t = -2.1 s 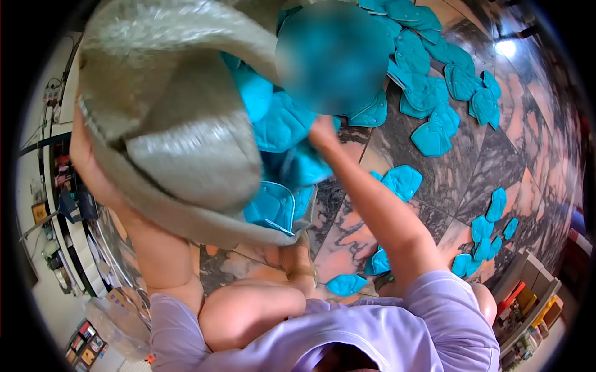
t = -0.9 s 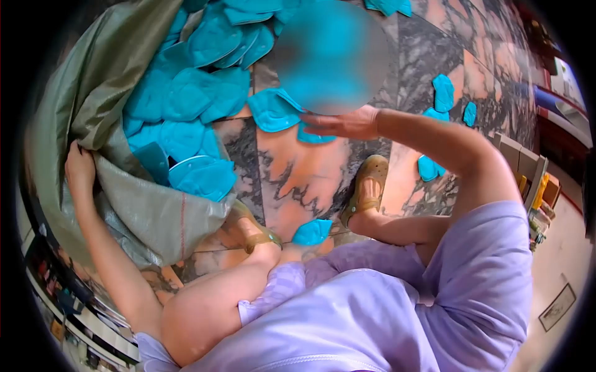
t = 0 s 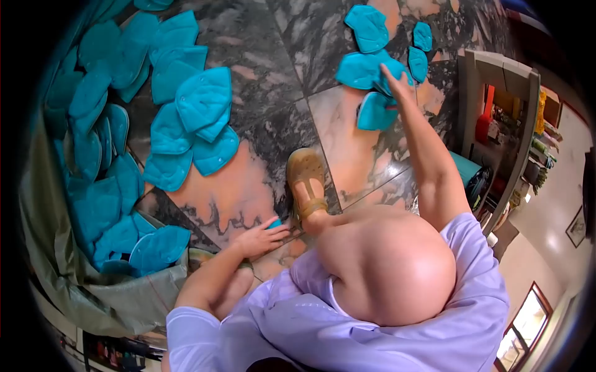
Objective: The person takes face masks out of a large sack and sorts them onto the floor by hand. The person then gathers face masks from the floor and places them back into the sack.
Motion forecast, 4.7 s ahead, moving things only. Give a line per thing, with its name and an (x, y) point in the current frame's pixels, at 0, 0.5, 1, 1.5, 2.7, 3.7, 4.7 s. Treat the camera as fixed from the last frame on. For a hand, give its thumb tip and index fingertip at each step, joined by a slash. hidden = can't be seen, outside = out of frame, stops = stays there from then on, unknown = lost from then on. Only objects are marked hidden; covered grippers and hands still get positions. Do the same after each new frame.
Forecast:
large green woven sack: (74, 265) (74, 265) (74, 265) (74, 265) (75, 302) (90, 304) (84, 309)
small bunch of teal masks: (374, 86) (237, 107) (225, 99) (163, 123) hidden hidden hidden
few teal face masks: (386, 35) (386, 35) (379, 26) (200, 75) hidden hidden hidden
heap of teal face masks: (158, 121) (158, 121) (158, 121) (128, 114) (114, 170) (125, 247) (156, 195)
left hand: (268, 247)/(278, 243) (208, 203)/(222, 181) (286, 144)/(299, 119) (181, 165)/(196, 145) (59, 245)/(38, 245) (49, 265)/(49, 267) (172, 226)/(172, 214)
right hand: (381, 68)/(405, 73) (401, 44)/(423, 41) (391, 23)/(401, 24) (200, 92)/(201, 62) (88, 162)/(99, 140) (53, 231)/(42, 220) (172, 208)/(147, 171)

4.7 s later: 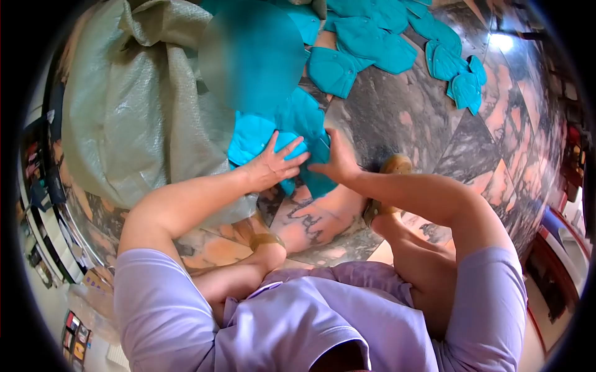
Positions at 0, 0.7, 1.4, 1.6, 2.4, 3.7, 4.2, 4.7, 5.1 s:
large green woven sack: (149, 116) (149, 116) (157, 111) (133, 110) (118, 87) (155, 45) (153, 47) (148, 56) (148, 56)
heap of teal face masks: (284, 139) (191, 106) (178, 87) (173, 82) (179, 103) hidden hidden hidden hidden
large bunch of teal masks: (391, 42) (391, 42) (391, 42) (391, 42) (391, 42) (391, 42) (391, 42) (351, 5) (358, 35)
left hand: (283, 176)/(295, 169) (147, 92)/(154, 78) (146, 105)/(139, 74) (154, 112)/(144, 70) (116, 104)/(113, 87) (251, 106)/(236, 60) (267, 13)/(259, 4) outside (361, 5)/outside
right hand: (311, 170)/(324, 128) (153, 84)/(180, 72) (259, 108)/(245, 104) (243, 119)/(234, 117) (319, 125)/(304, 115) (154, 92)/(149, 78) outside outside (389, 23)/outside

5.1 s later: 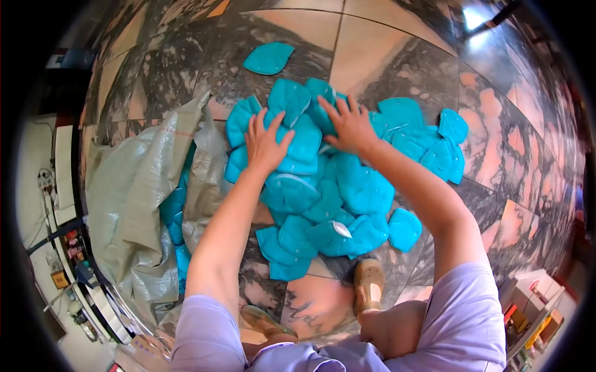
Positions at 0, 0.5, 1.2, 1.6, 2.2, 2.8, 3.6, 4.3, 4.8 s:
large green woven sack: (149, 209) (149, 209) (149, 209) (149, 209) (149, 209) (154, 252) (169, 233) (181, 219) (175, 243)
large bunch of teal masks: (312, 149) (331, 191) (293, 216) (236, 250) (201, 252) (169, 264) (185, 268) stops
few teal face masks: hidden hidden hidden hidden (223, 208) (223, 208) (279, 115) (266, 226) (183, 252)
left hand: (290, 135)/(282, 114) (273, 247)/(244, 201) (306, 235)/(302, 214) (249, 274)/(231, 235) (188, 261)/(181, 244) (144, 271)/(121, 269) unknown
right hand: (327, 138)/(320, 98) (434, 134)/(452, 118) (289, 230)/(291, 187) (231, 285)/(232, 229) (195, 258)/(202, 232) (145, 262)/(134, 256) (255, 112)/(253, 78) (288, 227)/(275, 212) (173, 269)/(167, 219)

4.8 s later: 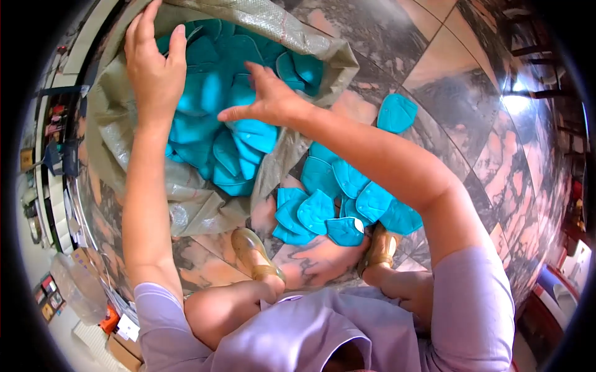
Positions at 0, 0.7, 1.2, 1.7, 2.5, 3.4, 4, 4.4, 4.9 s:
large green woven sack: (214, 112) (216, 129) stops
bunch of teal face masks: (340, 200) (340, 200) (338, 201) (319, 207) (229, 132) hidden hidden hidden hidden
small bunch of teal masks: hidden hidden (351, 126) (351, 126) (336, 139) (256, 151) (250, 126) stops
teal face mask with white edge: hidden hidden hidden (292, 244) (298, 237) (185, 157) (198, 137) stops
small stack of teal masks: hidden hidden (380, 162) (380, 162) (380, 162) (380, 162) (380, 162) (368, 147) (348, 240)
teal face mask: hidden hidden hidden (349, 233) (349, 233) (349, 233) (349, 233) (349, 233) (347, 246)
left hand: (181, 21)/outside (273, 242)/(279, 199) (310, 210)/(313, 159) (305, 195)/(322, 156) (291, 260)/(310, 232) (198, 171)/(194, 147) (296, 226)/(303, 220) (287, 213)/(293, 209) (244, 196)/(250, 191)
right hand: (224, 119)/(249, 65) (426, 188)/(444, 161) (356, 206)/(373, 159) (313, 208)/(309, 161) (339, 150)/(339, 105) (289, 160)/(282, 130) (355, 114)/(349, 105) (383, 163)/(370, 142) (356, 234)/(348, 231)

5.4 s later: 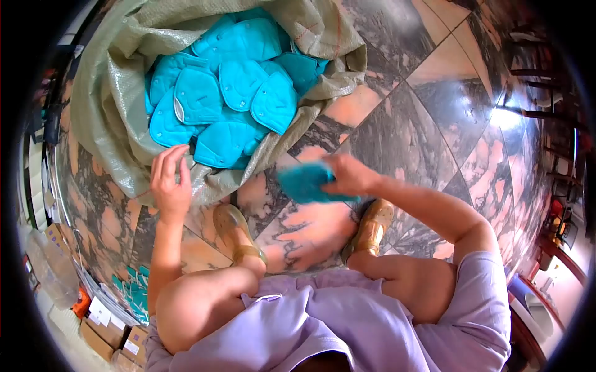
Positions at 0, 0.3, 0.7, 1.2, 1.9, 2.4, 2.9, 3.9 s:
large green woven sack: (214, 93) (214, 93) (204, 85) (165, 58) (148, 68) (109, 91) (127, 87) (136, 121)
small stack of teal masks: (312, 183) (252, 88) hidden hidden hidden hidden hidden hidden
pair of teal face masks: hidden hidden hidden hidden hidden (196, 49) (194, 89) (166, 140)
left hand: (185, 159)/(188, 147) (216, 176)/(202, 155) (215, 206)/(201, 193) (42, 190)/(34, 186) (103, 89)/(88, 56) unknown
right hand: (329, 190)/(320, 171) (287, 84)/(300, 42) (336, 63)/(344, 65) outside (67, 76)/(97, 65) (222, 65)/(229, 46) (209, 86)/(201, 78) (192, 135)/(176, 109)

